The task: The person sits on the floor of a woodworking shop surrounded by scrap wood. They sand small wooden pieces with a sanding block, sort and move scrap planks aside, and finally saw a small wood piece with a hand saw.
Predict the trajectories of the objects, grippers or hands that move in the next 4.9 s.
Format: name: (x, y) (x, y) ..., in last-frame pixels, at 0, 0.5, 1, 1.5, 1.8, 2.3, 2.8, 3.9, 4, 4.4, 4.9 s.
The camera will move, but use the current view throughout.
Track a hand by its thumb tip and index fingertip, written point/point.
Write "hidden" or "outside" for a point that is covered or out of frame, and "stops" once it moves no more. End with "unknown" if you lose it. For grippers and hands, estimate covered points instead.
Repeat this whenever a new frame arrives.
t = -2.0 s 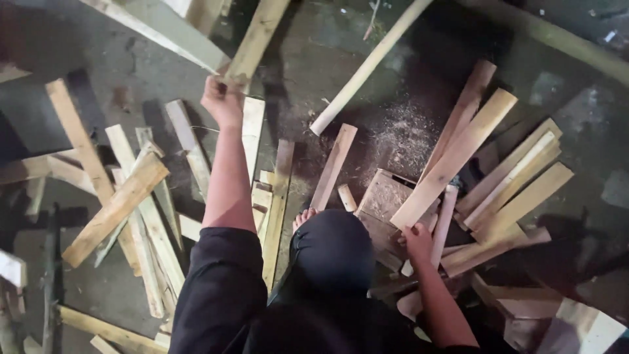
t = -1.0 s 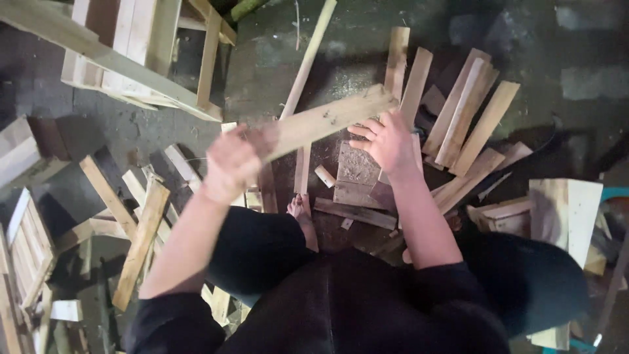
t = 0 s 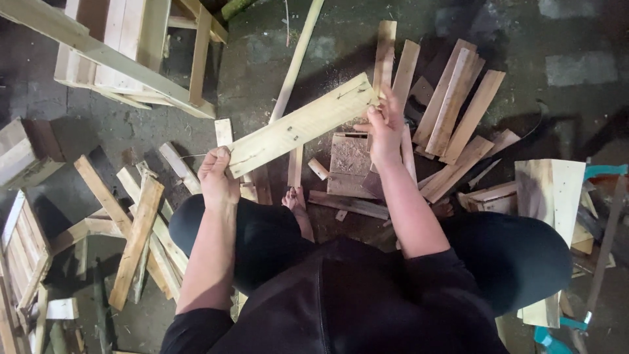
pale wooden plank with bent nails: (300, 126) (314, 139) (319, 146) (311, 152) (304, 136) (300, 130) (310, 141) (313, 157) (316, 156) (299, 123) (311, 145)
left hand: (221, 150)/(223, 153) (233, 152)/(253, 163) (297, 144)/(293, 132) (317, 159)/(325, 152) (317, 160)/(330, 158) (317, 154)/(324, 150) (323, 155)/(327, 153) (341, 161)/(335, 163) (341, 162)/(336, 162) (291, 114)/(291, 97) (288, 110)/(320, 112)
right hand: (371, 106)/(386, 85) (376, 108)/(383, 109) (349, 131)/(352, 129) (340, 155)/(331, 151) (337, 156)/(329, 153) (331, 157)/(330, 153) (331, 147)/(333, 149) (343, 153)/(344, 159) (341, 154)/(345, 158) (352, 137)/(355, 111) (322, 185)/(322, 183)

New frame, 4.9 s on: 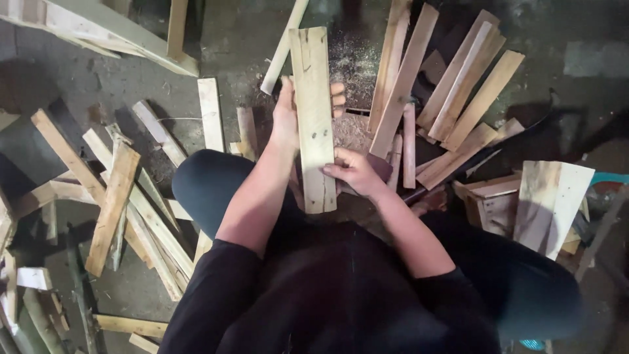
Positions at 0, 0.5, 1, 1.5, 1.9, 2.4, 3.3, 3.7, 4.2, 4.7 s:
pale wooden plank with bent nails: (314, 120) (335, 109) (353, 128) (347, 143) (349, 135) (353, 143) (351, 138) stops
left hand: (286, 75)/(327, 79) (327, 118)/(329, 93) (340, 137)/(341, 135) (347, 136)/(334, 147) (344, 132)/(336, 143) (362, 132)/(351, 143) (359, 137)/(354, 132) (358, 142)/(353, 138) (354, 139)/(355, 133) (354, 137)/(355, 128)
right hand: (325, 166)/(325, 164) (358, 126)/(360, 127) (411, 106)/(403, 105) (394, 110)/(403, 136) (405, 104)/(398, 106) (369, 127)/(372, 125) (356, 135)/(360, 130) (358, 146)/(360, 131) (353, 149)/(359, 124) (350, 145)/(359, 125)

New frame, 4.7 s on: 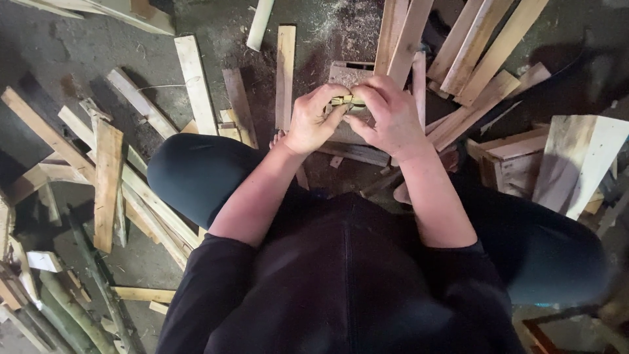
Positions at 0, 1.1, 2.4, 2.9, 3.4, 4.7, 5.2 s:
pale wooden plank with bent nails: (344, 106) (349, 113) (322, 116) (300, 128) (314, 108) (306, 108) (301, 110)
long-handled dark billhook: (474, 127) (474, 127) (455, 143) (444, 140) (453, 135) (343, 147) (346, 138)
left hand: (348, 105)/(349, 95) (356, 109)/(360, 91) (328, 81)/(328, 80) (282, 89)/(296, 106) (301, 62)/(303, 65) (310, 40)/(312, 42) (298, 41)/(307, 50)
right hand: (344, 115)/(353, 92) (351, 104)/(356, 92) (444, 140)/(450, 142) (449, 131)/(451, 138) (457, 112)/(460, 127) (364, 183)/(366, 148) (363, 174)/(367, 140)

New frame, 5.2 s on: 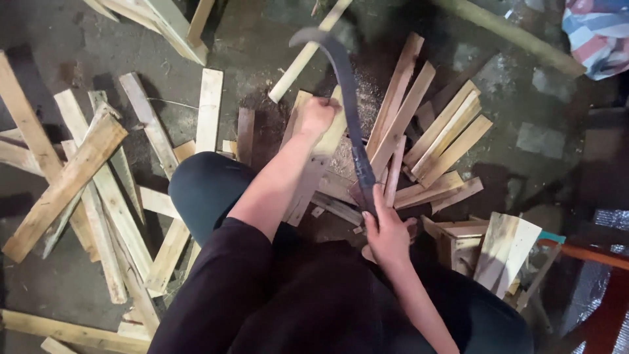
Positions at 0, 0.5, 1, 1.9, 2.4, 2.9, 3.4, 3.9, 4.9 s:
pale wooden plank with bent nails: (318, 154) (325, 152) (360, 183) (359, 184) (357, 190) (384, 193) (382, 191) (371, 189) (361, 204)
long-handled dark billhook: (367, 182) (375, 190) (381, 221) stops
left hand: (334, 104)/(336, 112) (343, 101)/(341, 102) (389, 169)/(382, 172) (396, 189)/(392, 182) (399, 192)/(392, 189) (408, 194)/(409, 185) (395, 193)/(397, 183) (371, 183)/(373, 171) (366, 170)/(371, 172)
right hand: (366, 216)/(375, 189) (373, 223)/(382, 201) (402, 180)/(390, 177) (409, 186)/(425, 183) (423, 186)/(421, 188) (414, 188)/(418, 186) (399, 195)/(403, 187) (396, 188)/(392, 193) (386, 173)/(389, 163)

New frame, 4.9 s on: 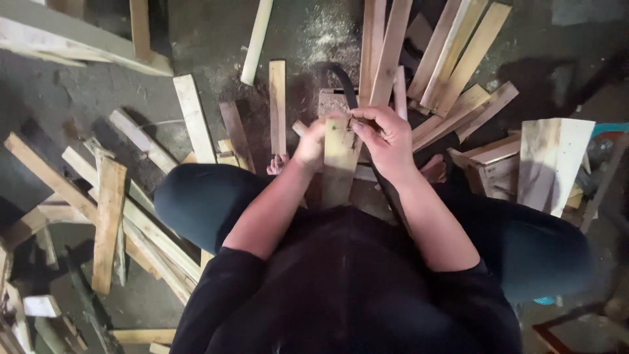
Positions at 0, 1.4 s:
pale wooden plank with bent nails: (339, 165) (350, 144)
left hand: (338, 126)/(344, 125) (354, 131)/(354, 119)
right hand: (354, 123)/(353, 111) (358, 118)/(358, 125)

